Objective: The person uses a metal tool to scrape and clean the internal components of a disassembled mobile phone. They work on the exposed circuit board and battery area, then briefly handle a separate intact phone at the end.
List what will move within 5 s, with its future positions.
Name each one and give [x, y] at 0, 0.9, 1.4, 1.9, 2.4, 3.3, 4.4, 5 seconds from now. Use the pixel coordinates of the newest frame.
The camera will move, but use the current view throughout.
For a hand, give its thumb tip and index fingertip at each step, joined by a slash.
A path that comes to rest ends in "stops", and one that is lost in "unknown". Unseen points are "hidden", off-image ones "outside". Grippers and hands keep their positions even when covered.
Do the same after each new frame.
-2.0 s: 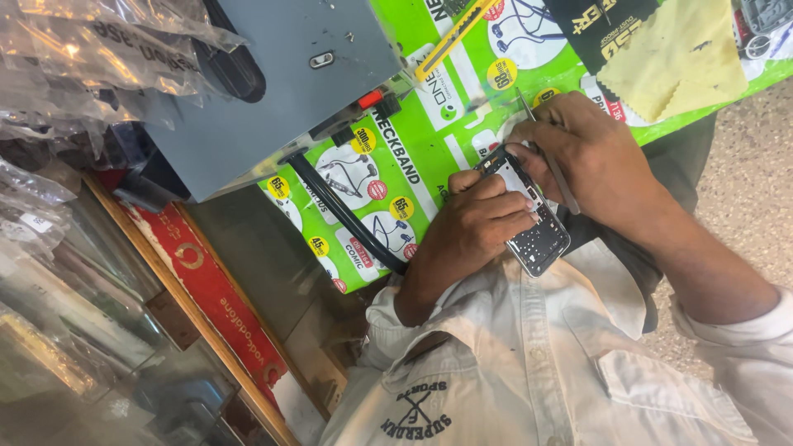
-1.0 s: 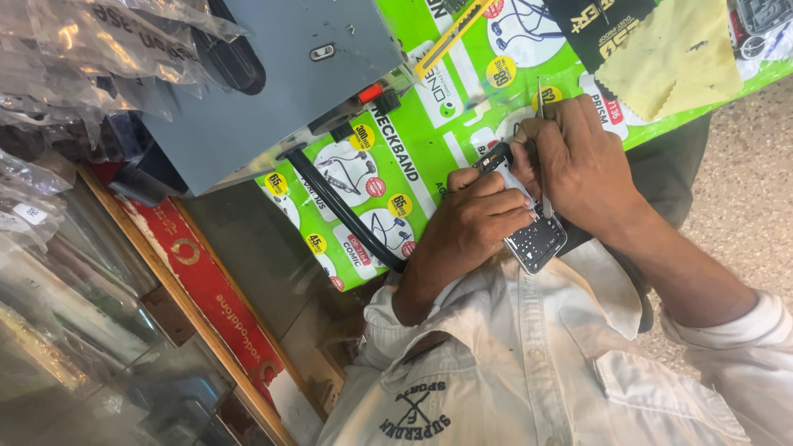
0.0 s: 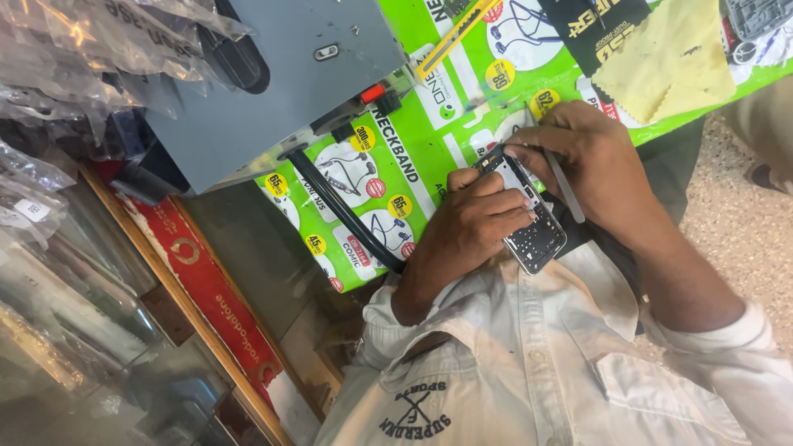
disassembled black phone body: [520, 209] [529, 215] [530, 213] [535, 196] [560, 209] [550, 148] [523, 126] [524, 119]
thin flat metal tool: [555, 167] [551, 162] [671, 155] [586, 175] [615, 180] [577, 160] [562, 132] [562, 125]
left hand: [518, 226]/[530, 218] [530, 231]/[538, 225] [529, 232]/[538, 223] [528, 218]/[554, 199] [541, 218]/[562, 140] [528, 152]/[498, 115] [509, 131]/[484, 113] [512, 128]/[487, 112]
right hand: [516, 155]/[516, 139] [525, 166]/[539, 141] [659, 96]/[629, 99] [553, 149]/[548, 135] [589, 153]/[597, 143] [539, 152]/[552, 141] [524, 115]/[544, 111] [529, 111]/[542, 107]

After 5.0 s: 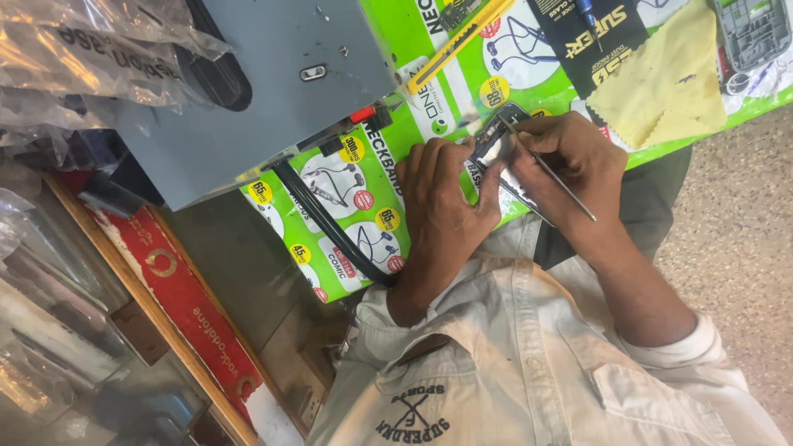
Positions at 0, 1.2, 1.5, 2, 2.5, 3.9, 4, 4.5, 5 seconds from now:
disassembled black phone body: [511, 159] [501, 162] [499, 162] [517, 178] [518, 190] [521, 178] [521, 177] [517, 179] [526, 177]
thin flat metal tool: [548, 168] [540, 171] [542, 167] [581, 153] [581, 169] [569, 174] [569, 173] [566, 176] [575, 175]
left hand: [498, 166]/[473, 150] [491, 166]/[468, 150] [492, 162]/[464, 148] [495, 174]/[467, 147] [499, 184]/[470, 172] [503, 174]/[475, 164] [503, 173]/[475, 163] [502, 176]/[476, 166] [508, 174]/[483, 166]
right hand: [516, 152]/[529, 148] [503, 151]/[514, 149] [510, 137]/[523, 136] [541, 152]/[553, 133] [527, 150]/[544, 143] [524, 147]/[543, 153] [521, 149]/[540, 153] [527, 141]/[542, 148] [525, 148]/[544, 152]

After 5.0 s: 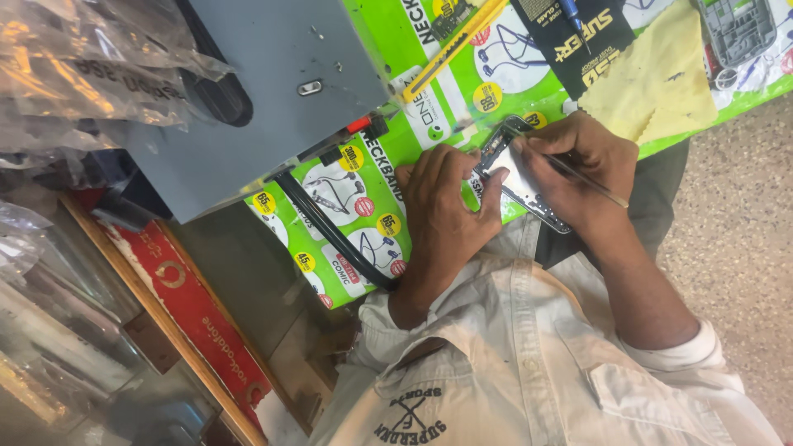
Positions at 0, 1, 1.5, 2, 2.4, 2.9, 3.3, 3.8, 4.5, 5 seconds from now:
disassembled black phone body: [520, 175] [523, 173] [519, 170] [518, 170] [506, 168] [508, 168] [500, 164] [512, 167] [501, 164] [513, 185]
thin flat metal tool: [569, 171] [574, 162] [574, 160] [570, 161] [555, 174] [558, 171] [544, 172] [562, 165] [537, 176] [557, 175]
left hand: [504, 172]/[479, 165] [502, 171]/[477, 164] [501, 169]/[476, 163] [498, 167]/[475, 160] [490, 168]/[469, 163] [488, 166]/[467, 160] [478, 162]/[467, 160] [478, 164]/[471, 162] [474, 163]/[467, 160] [478, 175]/[470, 176]
right hand: [519, 146]/[538, 149] [524, 141]/[543, 148] [527, 132]/[542, 140] [518, 138]/[537, 145] [519, 137]/[535, 148] [508, 148]/[527, 151] [509, 141]/[522, 145] [518, 132]/[540, 144] [503, 145]/[518, 147] [519, 142]/[535, 146]

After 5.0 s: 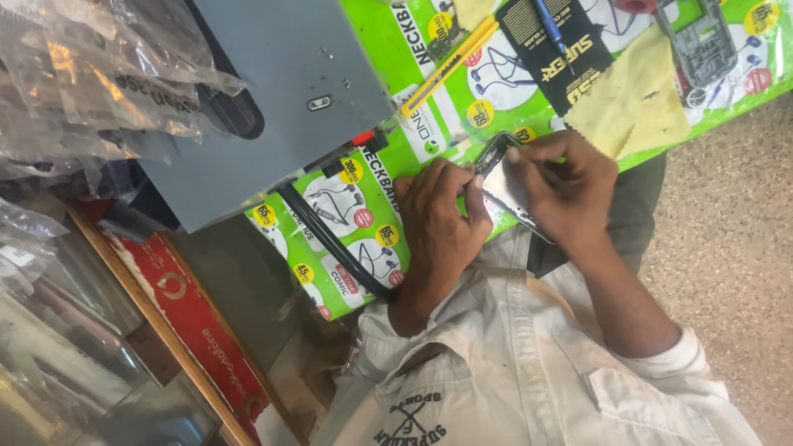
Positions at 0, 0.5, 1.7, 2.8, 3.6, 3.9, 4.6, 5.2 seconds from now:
disassembled black phone body: [509, 188] [516, 192] [520, 182] [519, 175] [517, 173] [527, 173] [524, 168] [512, 162]
thin flat metal tool: [550, 180] [581, 173] [555, 194] [560, 186] [564, 195] [574, 170] [568, 171] [555, 183]
left hand: [477, 180]/[469, 180] [477, 184]/[471, 181] [485, 177]/[480, 178] [487, 170]/[480, 175] [486, 171]/[480, 174] [485, 171]/[483, 169] [484, 168]/[485, 165] [481, 165]/[480, 162]
right hand: [514, 149]/[529, 153] [538, 159]/[550, 151] [522, 176]/[537, 175] [523, 159]/[544, 165] [530, 162]/[553, 172] [534, 148]/[553, 156] [521, 151]/[547, 158] [519, 143]/[538, 157]

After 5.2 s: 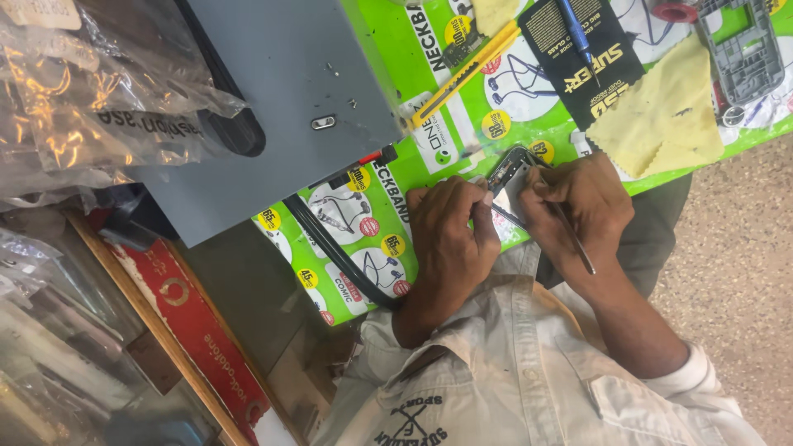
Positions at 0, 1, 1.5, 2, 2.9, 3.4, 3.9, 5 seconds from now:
disassembled black phone body: [519, 198] [521, 206] [518, 208] [514, 209] [527, 221] [552, 252] [526, 273] [519, 248]
thin flat metal tool: [565, 222] [564, 214] [559, 221] [566, 236] [578, 225] [633, 239] [576, 274] [608, 287]
left hand: [486, 197]/[485, 196] [483, 202]/[483, 199] [486, 208]/[482, 206] [484, 207]/[478, 208] [491, 216]/[486, 214] [495, 225]/[497, 210] [507, 229]/[499, 209] [537, 269]/[539, 236]
right hand: [529, 175]/[548, 194] [521, 183]/[540, 192] [521, 187]/[538, 194] [533, 194]/[555, 208] [526, 196]/[544, 200] [600, 208]/[612, 188] [549, 246]/[559, 234] [571, 256]/[594, 256]

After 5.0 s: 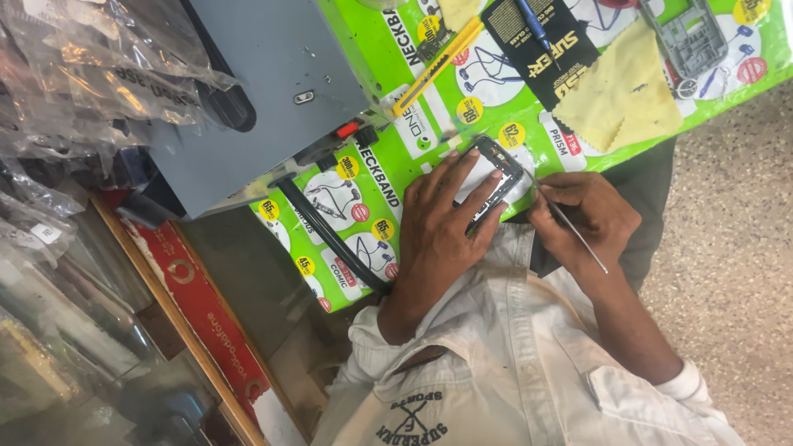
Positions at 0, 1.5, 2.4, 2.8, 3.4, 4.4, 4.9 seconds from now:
disassembled black phone body: [481, 188] [458, 168] [462, 169] [468, 172] [470, 185] [493, 194] [492, 198]
thin flat metal tool: [566, 222] [529, 189] [539, 173] [555, 162] [567, 161] [598, 185] [579, 214]
left hand: [499, 209]/[496, 173] [486, 195]/[479, 166] [489, 195]/[484, 168] [493, 193]/[489, 169] [498, 205]/[494, 181] [509, 212]/[511, 187] [514, 220]/[515, 194]
right hand: [532, 197]/[551, 193] [497, 156]/[511, 157] [497, 143]/[508, 143] [503, 144]/[514, 141] [510, 150]/[524, 143] [555, 175]/[573, 169] [547, 197]/[557, 198]

